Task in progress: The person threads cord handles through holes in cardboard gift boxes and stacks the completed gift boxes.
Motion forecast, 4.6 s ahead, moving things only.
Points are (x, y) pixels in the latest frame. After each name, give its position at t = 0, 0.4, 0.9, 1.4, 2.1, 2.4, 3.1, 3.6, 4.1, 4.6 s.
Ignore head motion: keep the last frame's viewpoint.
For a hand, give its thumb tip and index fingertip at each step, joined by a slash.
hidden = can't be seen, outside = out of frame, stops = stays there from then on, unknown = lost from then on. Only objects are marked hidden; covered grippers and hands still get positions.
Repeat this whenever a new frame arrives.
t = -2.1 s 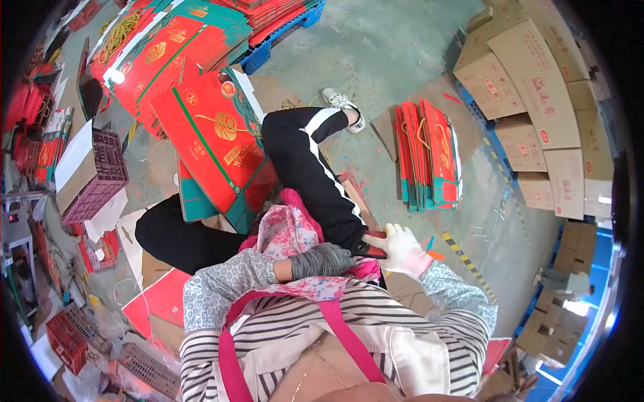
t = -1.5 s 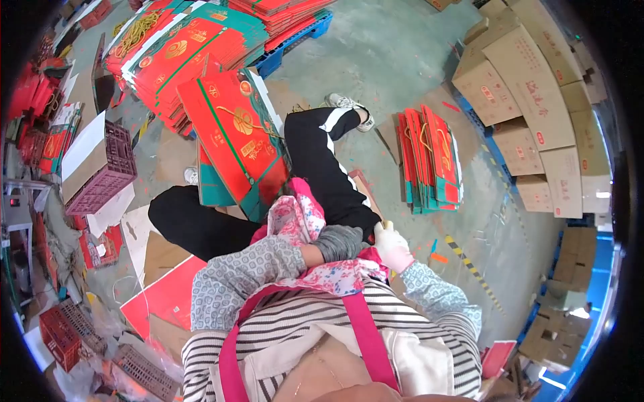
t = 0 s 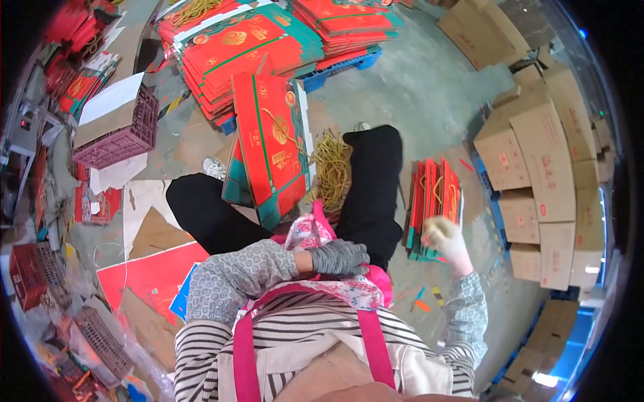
red and green gift box: (273, 146) (275, 140) (268, 135) (273, 135) (275, 137) (278, 132) (303, 118) (291, 132) (300, 133) (304, 128)
yellow cord handle: (283, 131) (281, 129) (265, 137) (275, 152) (320, 102) (346, 90) (304, 135) (308, 130) stops
left hand: (363, 274)/(362, 262) (391, 247)/(396, 241) (290, 166)/(289, 161) (256, 136)/(261, 139) (317, 192)/(312, 180) (266, 166)/(254, 155) (307, 117)/(308, 124) (292, 140)/(294, 142) (301, 148)/(301, 151) (316, 161)/(314, 155)
right hand: (432, 227)/(426, 226) (308, 143)/(308, 137) (282, 146)/(285, 146) (413, 91)/(403, 91) (387, 101)/(370, 90) (424, 84)/(413, 74) (325, 180)/(317, 189) (321, 145)/(322, 144) (315, 151)/(317, 149) (321, 154)/(324, 154)

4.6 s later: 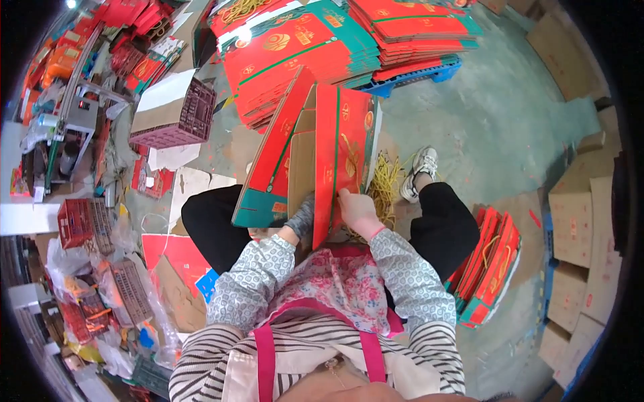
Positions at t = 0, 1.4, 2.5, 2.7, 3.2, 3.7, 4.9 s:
red and green gift box: (342, 156) (327, 155) (380, 129) (369, 129) (323, 171) (326, 170) (496, 185)
yellow cord handle: (352, 161) (349, 145) (327, 54) (313, 28) hidden hidden hidden
yellow cord handle: hidden (402, 167) (500, 155) (521, 153) (450, 131) (437, 138) (551, 242)
left hand: (334, 206)/(336, 197) (299, 195)/(301, 179) (274, 132)/(291, 114) (242, 123)/(268, 108) (284, 187)/(298, 178) (302, 183)/(309, 173) (297, 209)/(307, 202)
right hand: (341, 199)/(346, 199) (397, 168)/(396, 169) (506, 131)/(492, 117) (514, 148)/(509, 138) (453, 138)/(444, 131) (434, 138)/(426, 140) (545, 234)/(540, 236)

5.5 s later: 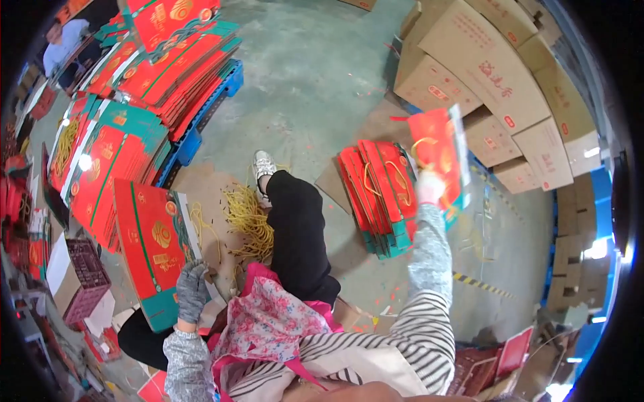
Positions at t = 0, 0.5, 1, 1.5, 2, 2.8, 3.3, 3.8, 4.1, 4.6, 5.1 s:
red and green gift box: (439, 159) (408, 195) (393, 194) stops
red and green gift box: (159, 246) (159, 246) (159, 246) (161, 240) (170, 236) (184, 229) (184, 227) (194, 233) (199, 229) stops
yellow cord handle: (423, 161) (379, 180) (366, 169) (196, 172) (189, 188) (169, 203) (167, 207) (175, 218) stops
left hand: (201, 276)/(204, 267) (212, 279)/(216, 269) (201, 280)/(199, 270) (133, 244)/(119, 239) (141, 212)/(132, 208) (148, 245)/(147, 243) (154, 248)/(149, 240) (166, 237)/(168, 227) (175, 230)/(175, 220) (174, 230)/(173, 222) (176, 225)/(175, 217)
right hand: (424, 175)/(430, 170) (384, 191)/(385, 195) (368, 165)/(364, 167) (194, 173)/(195, 179) (186, 192)/(185, 194) (166, 201)/(167, 200) (168, 212)/(169, 210) (176, 220)/(178, 220) stops

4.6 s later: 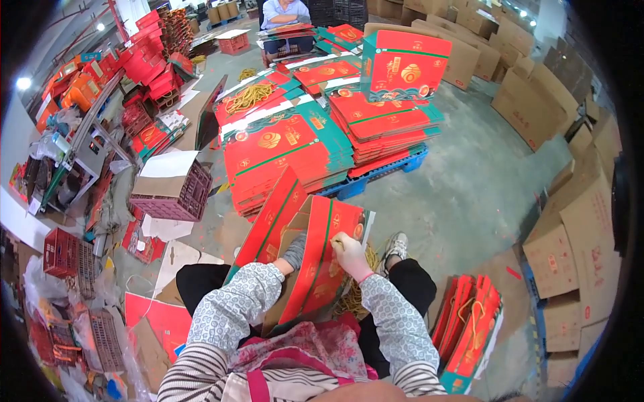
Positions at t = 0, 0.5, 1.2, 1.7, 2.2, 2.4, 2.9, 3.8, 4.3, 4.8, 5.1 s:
red and green gift box: (325, 257) (325, 256) (312, 258) (310, 261) (306, 259) (309, 260) (318, 260) (335, 252) (334, 249) (340, 264) (340, 271)
yellow cord handle: (336, 242) (338, 242) (356, 239) (327, 254) (323, 251) (326, 250) (337, 252) (345, 255) (347, 251) (355, 265) (356, 278)
left hand: (319, 244)/(323, 238) (325, 242)/(327, 236) (288, 267)/(297, 268) (288, 280)/(299, 281) (289, 278)/(296, 281) (287, 277)/(293, 278) (293, 280)/(298, 284) (326, 291)/(328, 286) (328, 290)/(328, 286) (312, 264)/(324, 267) (332, 283)/(338, 271)
right hand: (335, 241)/(336, 241) (337, 242)/(337, 240) (419, 249)/(417, 238) (304, 295)/(307, 295) (306, 293)/(307, 293) (309, 286)/(310, 287) (312, 279)/(313, 279) (329, 286)/(335, 285) (330, 288)/(332, 285) (321, 298)/(324, 298) (309, 301)/(311, 300)

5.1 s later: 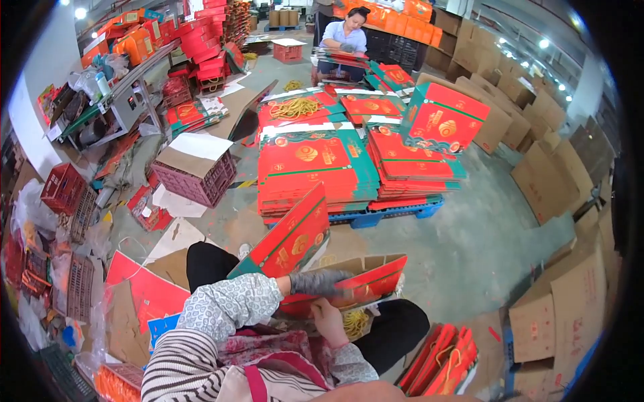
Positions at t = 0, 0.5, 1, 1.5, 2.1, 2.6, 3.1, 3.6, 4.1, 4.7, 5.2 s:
red and green gift box: (352, 284) (369, 213) (309, 241) (329, 242) (344, 255) (348, 261) (339, 269) (339, 267) (304, 258) (296, 253) (297, 254)
yellow cord handle: (366, 292) (373, 193) hidden hidden hidden hidden hidden hidden hidden hidden hidden
yellow cord handle: hidden (422, 332) (401, 274) (372, 266) (350, 258) (351, 259) (349, 263) (346, 266) (387, 262) (328, 259) (329, 258)
left hand: (346, 292)/(351, 283) (340, 229)/(357, 226) (271, 292)/(276, 285) (303, 233)/(301, 232) (317, 263)/(315, 260) (332, 265)/(336, 257) (340, 265)/(346, 256) (337, 267)/(342, 256) (292, 276)/(296, 272) (281, 289)/(282, 284) (286, 288)/(286, 281)
right hand: (314, 306)/(315, 306) (470, 329)/(453, 326) (401, 275)/(398, 269) (370, 267)/(369, 261) (349, 254)/(350, 251) (352, 259)/(355, 256) (347, 264)/(351, 259) (347, 265)/(348, 263) (470, 286)/(471, 274) (306, 287)/(308, 287) (302, 288)/(305, 286)

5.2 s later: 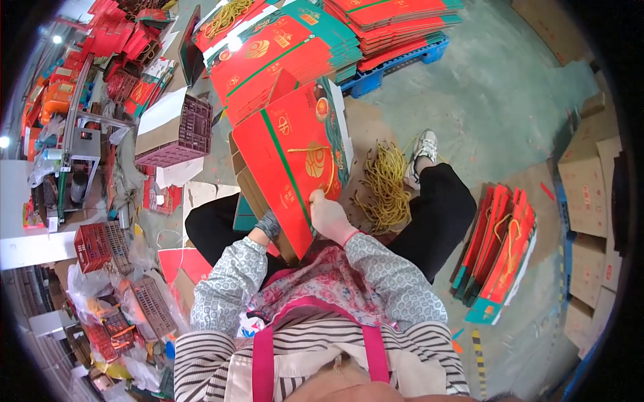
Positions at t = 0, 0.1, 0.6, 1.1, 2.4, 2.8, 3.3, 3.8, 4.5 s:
red and green gift box: (294, 164) (295, 163) (295, 164) (302, 156) (567, 214) (512, 274) (520, 280) (525, 273) (520, 259)
red and green gift box: (245, 211) (245, 211) (245, 211) (245, 211) (245, 211) (245, 211) (245, 211) (304, 161) (315, 122)
yellow cord handle: (328, 155) (329, 155) (328, 155) (338, 166) (554, 149) (523, 266) (532, 265) (534, 261) (530, 246)
left hand: (299, 209)/(297, 199) (297, 210)/(295, 201) (297, 207)/(293, 196) (302, 217)/(301, 205) (385, 264)/(399, 260) (378, 253)/(389, 249) (378, 252)/(388, 246) (290, 209)/(289, 187) (268, 158)/(258, 148)
right hand: (312, 205)/(315, 200) (314, 205)/(316, 199) (316, 205)/(317, 203) (327, 209)/(329, 210) (545, 267)/(550, 264) (497, 286)/(498, 277) (499, 275)/(510, 284) (506, 281)/(515, 278) (492, 270)/(508, 259)

